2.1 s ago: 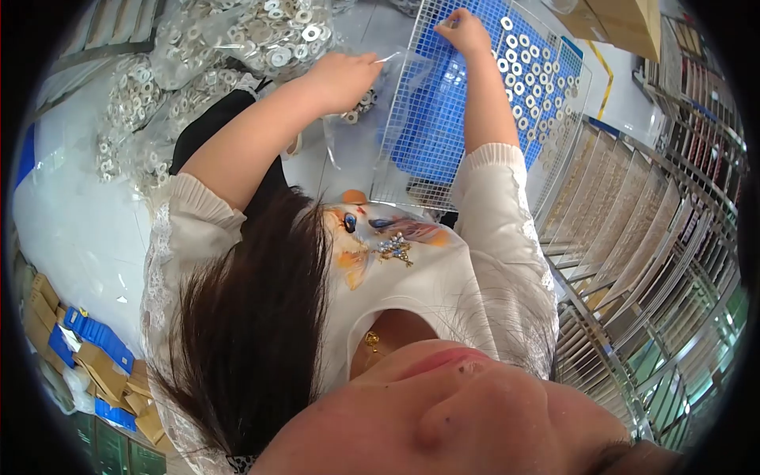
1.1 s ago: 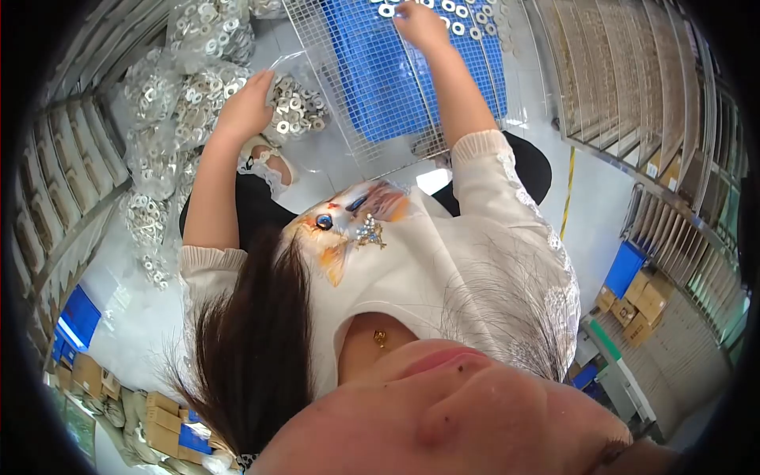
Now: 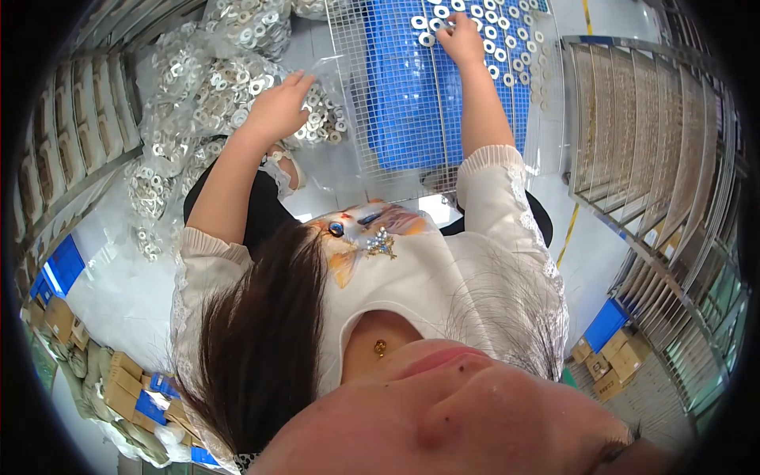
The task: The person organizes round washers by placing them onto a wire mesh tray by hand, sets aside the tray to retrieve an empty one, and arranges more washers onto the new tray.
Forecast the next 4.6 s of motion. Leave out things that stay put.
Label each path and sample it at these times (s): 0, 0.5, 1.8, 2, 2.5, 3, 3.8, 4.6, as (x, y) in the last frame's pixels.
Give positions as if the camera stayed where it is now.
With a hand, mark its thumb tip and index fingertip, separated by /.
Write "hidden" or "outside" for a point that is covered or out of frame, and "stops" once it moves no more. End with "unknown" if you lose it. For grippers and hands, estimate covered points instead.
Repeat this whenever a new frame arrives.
clear plastic bag of washers: (318, 114) (316, 117) (294, 143) (293, 144) (297, 138) (300, 129) (322, 117) (321, 111)
small stack of white washers: (446, 25) (423, 18) (408, 52) (405, 49) (418, 42) (393, 59) hidden hidden
small stack of white washers: hidden hidden hidden hidden hidden hidden (490, 66) (501, 54)
left hand: (300, 110)/(309, 77) (298, 112)/(307, 79) (279, 118)/(296, 81) (280, 113)/(297, 79) (287, 100)/(297, 83) (278, 102)/(295, 68) (298, 102)/(304, 66) (293, 107)/(308, 71)
right hand: (441, 32)/(451, 20) (415, 24)/(424, 12) (397, 61)/(408, 43) (394, 62)/(403, 45) (403, 47)/(423, 35) (377, 66)/(389, 56) (484, 69)/(496, 61) (492, 56)/(506, 49)

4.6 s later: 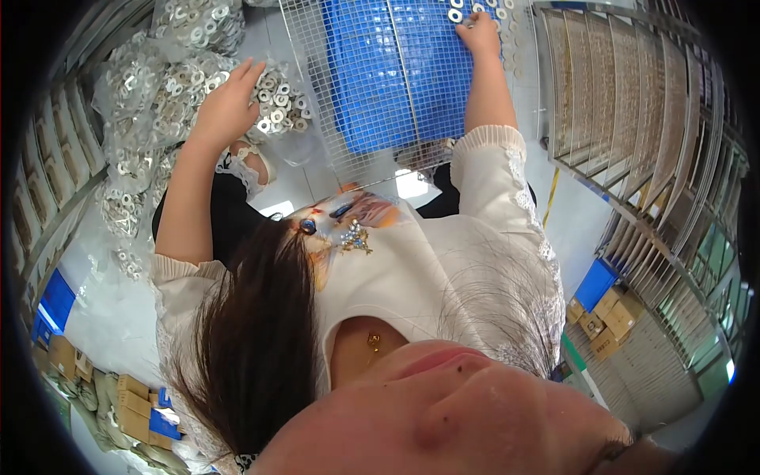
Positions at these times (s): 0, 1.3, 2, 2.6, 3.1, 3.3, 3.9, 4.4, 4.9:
clear plastic bag of washers: (279, 103) (257, 131) (275, 112) (285, 92) (287, 89) (286, 88) (283, 89) (279, 90) (267, 107)
small stack of white washers: hidden hidden hidden (500, 41) (488, 29) (495, 25) (484, 11) (463, 11) (422, 24)
left hand: (248, 103)/(260, 63) (220, 103)/(228, 71) (223, 107)/(245, 75) (240, 100)/(260, 63) (249, 102)/(264, 69) (251, 104)/(265, 71) (251, 105)/(264, 70) (248, 108)/(261, 71) (230, 118)/(242, 74)
right hand: (460, 26)/(474, 17) (310, 160)/(308, 153) (369, 62)/(375, 39) (493, 44)/(502, 42) (487, 30)/(498, 26) (491, 26)/(504, 20) (477, 12)/(487, 7) (459, 0)/outside (409, 18)/(419, 11)

